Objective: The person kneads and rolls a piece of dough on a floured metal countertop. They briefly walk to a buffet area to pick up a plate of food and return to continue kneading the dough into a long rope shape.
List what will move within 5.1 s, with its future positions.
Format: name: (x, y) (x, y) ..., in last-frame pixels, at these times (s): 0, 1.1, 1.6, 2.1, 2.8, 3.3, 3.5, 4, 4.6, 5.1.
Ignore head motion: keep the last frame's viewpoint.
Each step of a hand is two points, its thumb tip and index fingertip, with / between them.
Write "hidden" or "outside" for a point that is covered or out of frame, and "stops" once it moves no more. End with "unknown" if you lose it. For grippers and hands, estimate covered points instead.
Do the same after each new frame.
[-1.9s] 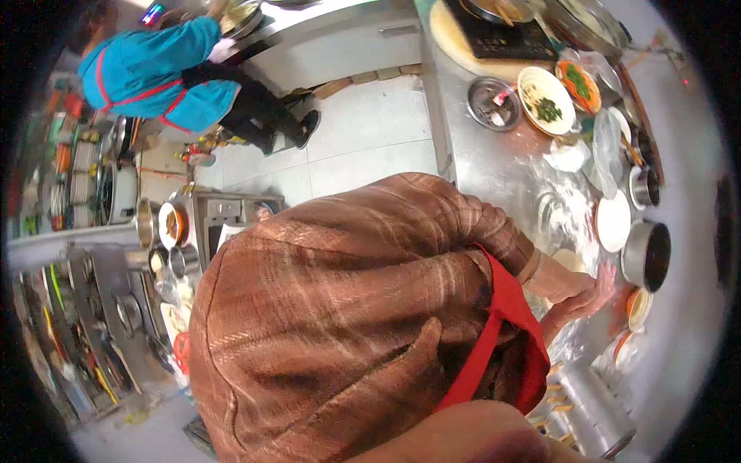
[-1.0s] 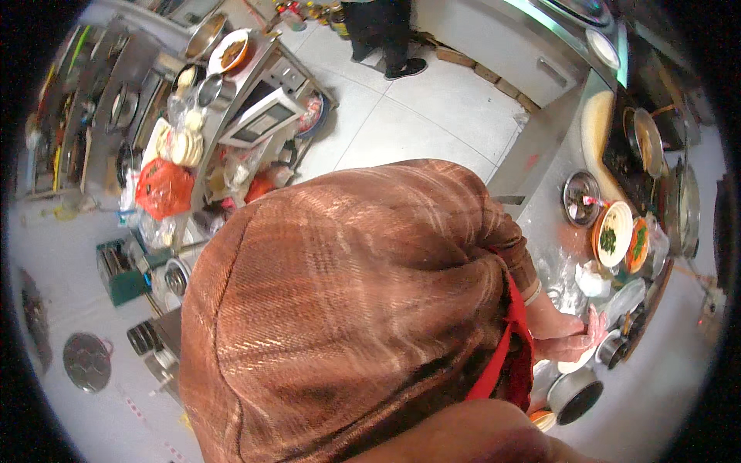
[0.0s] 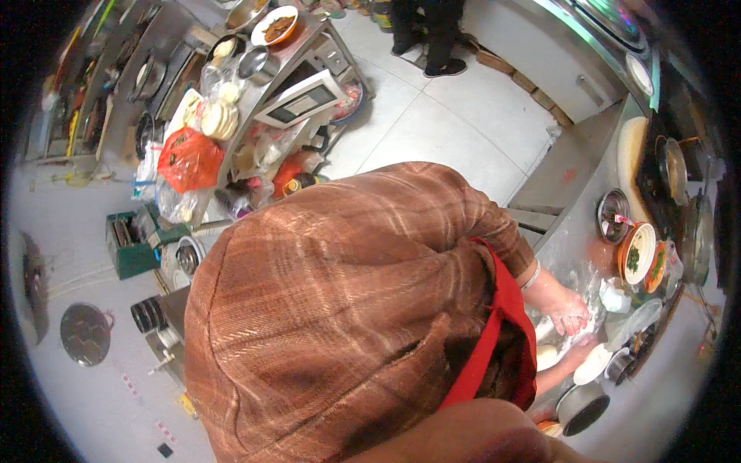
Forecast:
steel cleaver with wooden handle: hidden hidden (308, 25) (312, 27) (381, 32) (494, 78) (542, 172) (527, 344) (487, 446) (495, 441)
left hand: (584, 316)/(582, 324) (213, 74)/(219, 66) (177, 60)/(179, 55) (193, 51)/(196, 50) (250, 32)/(260, 26) (456, 112)/(469, 119) (505, 232)/(503, 247) (498, 387)/(510, 394) (499, 404)/(503, 419) (504, 405)/(507, 414)
right hand: (587, 330)/(593, 328) (384, 35)/(387, 33) (331, 27)/(329, 21) (330, 38)/(326, 31) (411, 65)/(415, 62) (464, 146)/(486, 145) (469, 227)/(497, 232) (492, 440)/(516, 420) outside/(518, 457) outside/(512, 454)

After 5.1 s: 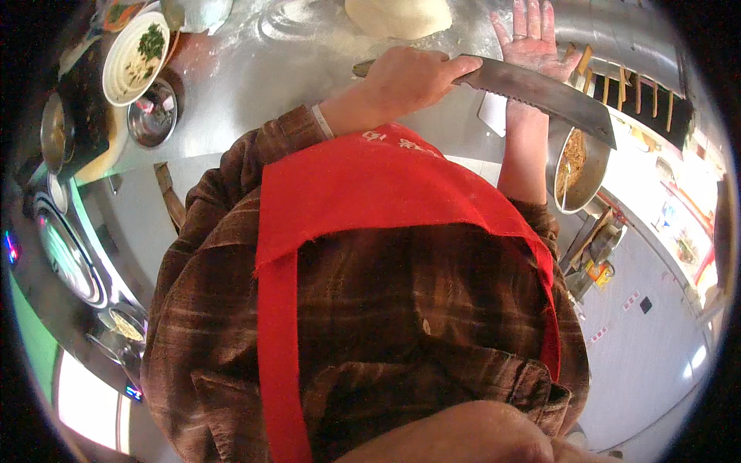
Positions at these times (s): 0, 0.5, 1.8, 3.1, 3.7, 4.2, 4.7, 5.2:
steel cleaver with wooden handle: (527, 90) (530, 78) (520, 59) (519, 59) (471, 15) (557, 109) (542, 103) (551, 86)
left hand: (457, 86)/(472, 68) (460, 74)/(479, 58) (450, 60)/(466, 46) (451, 60)/(464, 44) (431, 40)/(426, 29) (470, 101)/(483, 89) (469, 96)/(482, 82) (475, 84)/(484, 71)
right hand: (586, 53)/(545, 4) (584, 55)/(538, 3) (575, 60)/(528, 23) (589, 103)/(542, 50) (596, 103)/(532, 35) (607, 89)/(573, 35) (593, 56)/(551, 16) (580, 49)/(545, 16)

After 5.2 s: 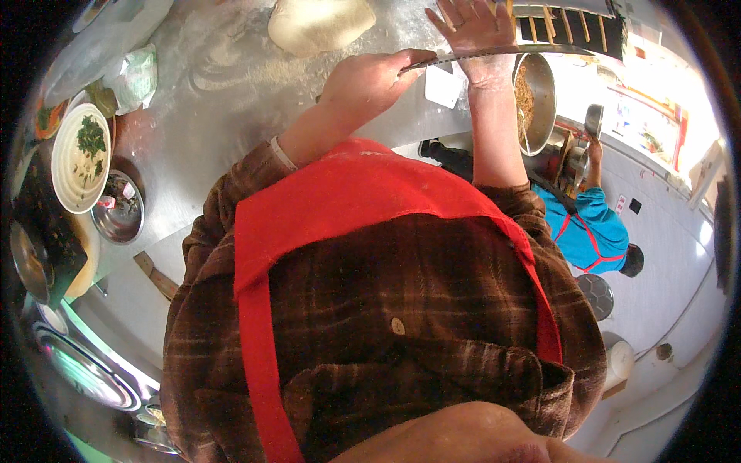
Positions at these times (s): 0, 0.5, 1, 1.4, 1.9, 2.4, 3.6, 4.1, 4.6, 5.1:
steel cleaver with wooden handle: (492, 52) (501, 53) (493, 51) (493, 60) (487, 62) (465, 16) (494, 51) (473, 3) (488, 34) (472, 28)
left hand: (421, 72)/(425, 55) (424, 77)/(418, 63) (423, 82)/(415, 67) (422, 87)/(413, 75) (420, 96)/(409, 87) (408, 60)/(400, 52) (421, 83)/(409, 77) (409, 55)/(394, 45) (425, 78)/(421, 72) (424, 83)/(421, 83)
right hand: (507, 6)/outside outside outside outside outside outside outside outside stops

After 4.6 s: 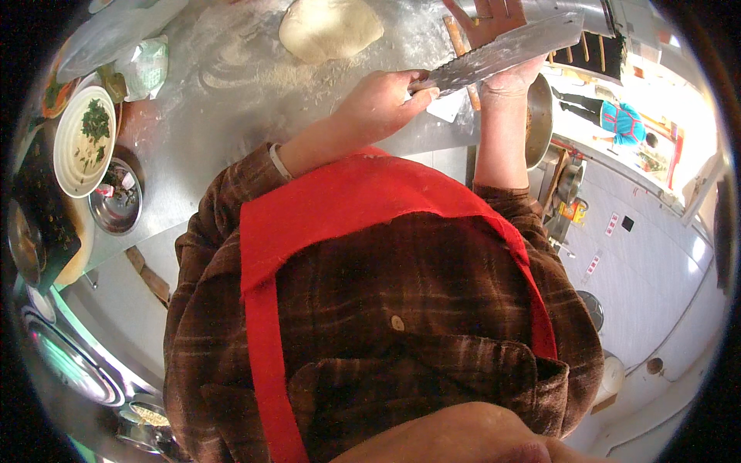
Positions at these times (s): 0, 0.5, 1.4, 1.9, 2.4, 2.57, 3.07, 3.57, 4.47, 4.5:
steel cleaver with wooden handle: (496, 54) (481, 48) (515, 64) (505, 83) (499, 69) (493, 51) (504, 59) (443, 14) (511, 87) (510, 86)
left hand: (434, 93)/(430, 87) (433, 97)/(428, 97) (434, 87)/(433, 76) (421, 86)/(442, 67) (419, 73)/(434, 55) (416, 68)/(428, 45) (424, 77)/(436, 56) (391, 46)/(387, 37) (443, 100)/(455, 86) (443, 99)/(456, 86)
right hand: (556, 28)/outside (559, 25)/outside (540, 18)/outside (527, 23)/outside (516, 32)/outside (522, 38)/outside (540, 36)/outside (533, 35)/outside (539, 21)/outside (538, 20)/outside

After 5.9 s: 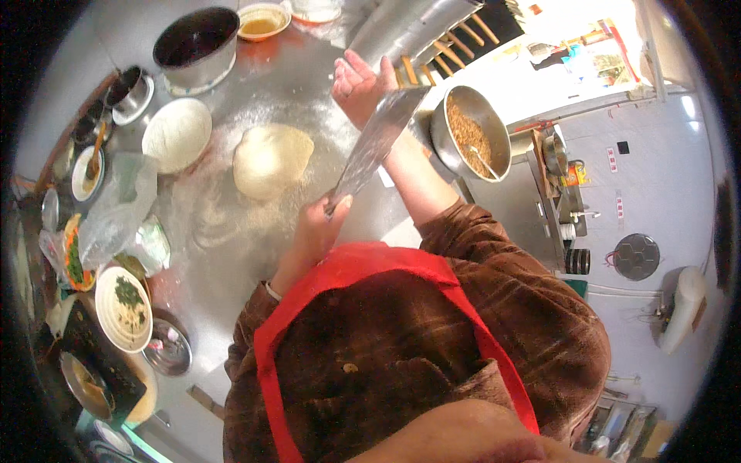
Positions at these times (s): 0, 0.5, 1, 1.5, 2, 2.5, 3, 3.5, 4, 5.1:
steel cleaver with wooden handle: (374, 145) (301, 116) (272, 123) (222, 248) (224, 304) (207, 310) (185, 301) (296, 337) hidden hidden
left hand: (346, 198)/(341, 203) (308, 175)/(308, 189) (282, 173)/(281, 192) (244, 271)/(250, 286) (247, 312)/(251, 318) (225, 314)/(233, 318) (210, 313)/(208, 312) (386, 230)/(373, 196) (389, 151)/(388, 141) (544, 356)/(542, 347)
right hand: (386, 60)/(348, 56) (350, 65)/(328, 74) (321, 140)/(317, 153) (354, 130)/(349, 131) (324, 139)/(329, 143) (331, 147)/(337, 150) (361, 160)/(353, 157) (413, 147)/(379, 141) (468, 258)/(461, 252) (432, 449)/(430, 445)

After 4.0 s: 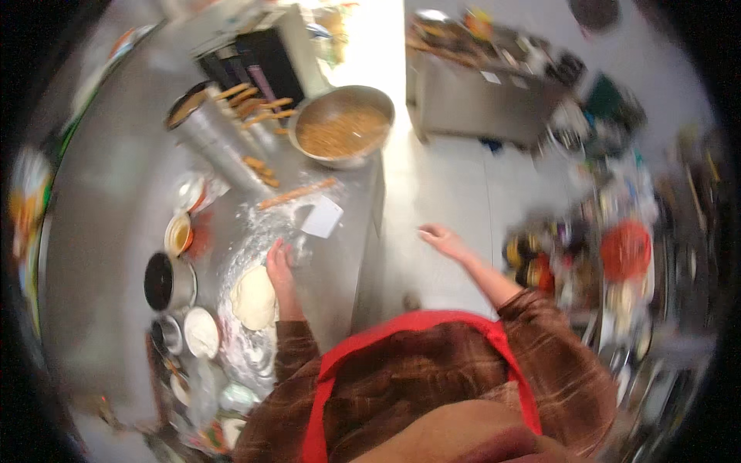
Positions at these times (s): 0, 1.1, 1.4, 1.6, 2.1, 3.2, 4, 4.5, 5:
white plate of braised eggplant: hidden (611, 378) (602, 387) (577, 401) (557, 215) (347, 23) (312, 4) outside outside
left hand: (276, 253)/(274, 244) (594, 237)/(587, 227) (578, 220)/(571, 210) (558, 202)/(552, 195) (462, 111)/(462, 110) (326, 22)/(331, 30) (300, 5)/(303, 8) outside outside
right hand: (419, 240)/(416, 238) (598, 386)/(594, 383) (587, 396)/(585, 395) (568, 412)/(564, 408) (561, 240)/(558, 239) (369, 24)/(367, 27) outside (367, 12)/(370, 14) (387, 5)/(389, 8)

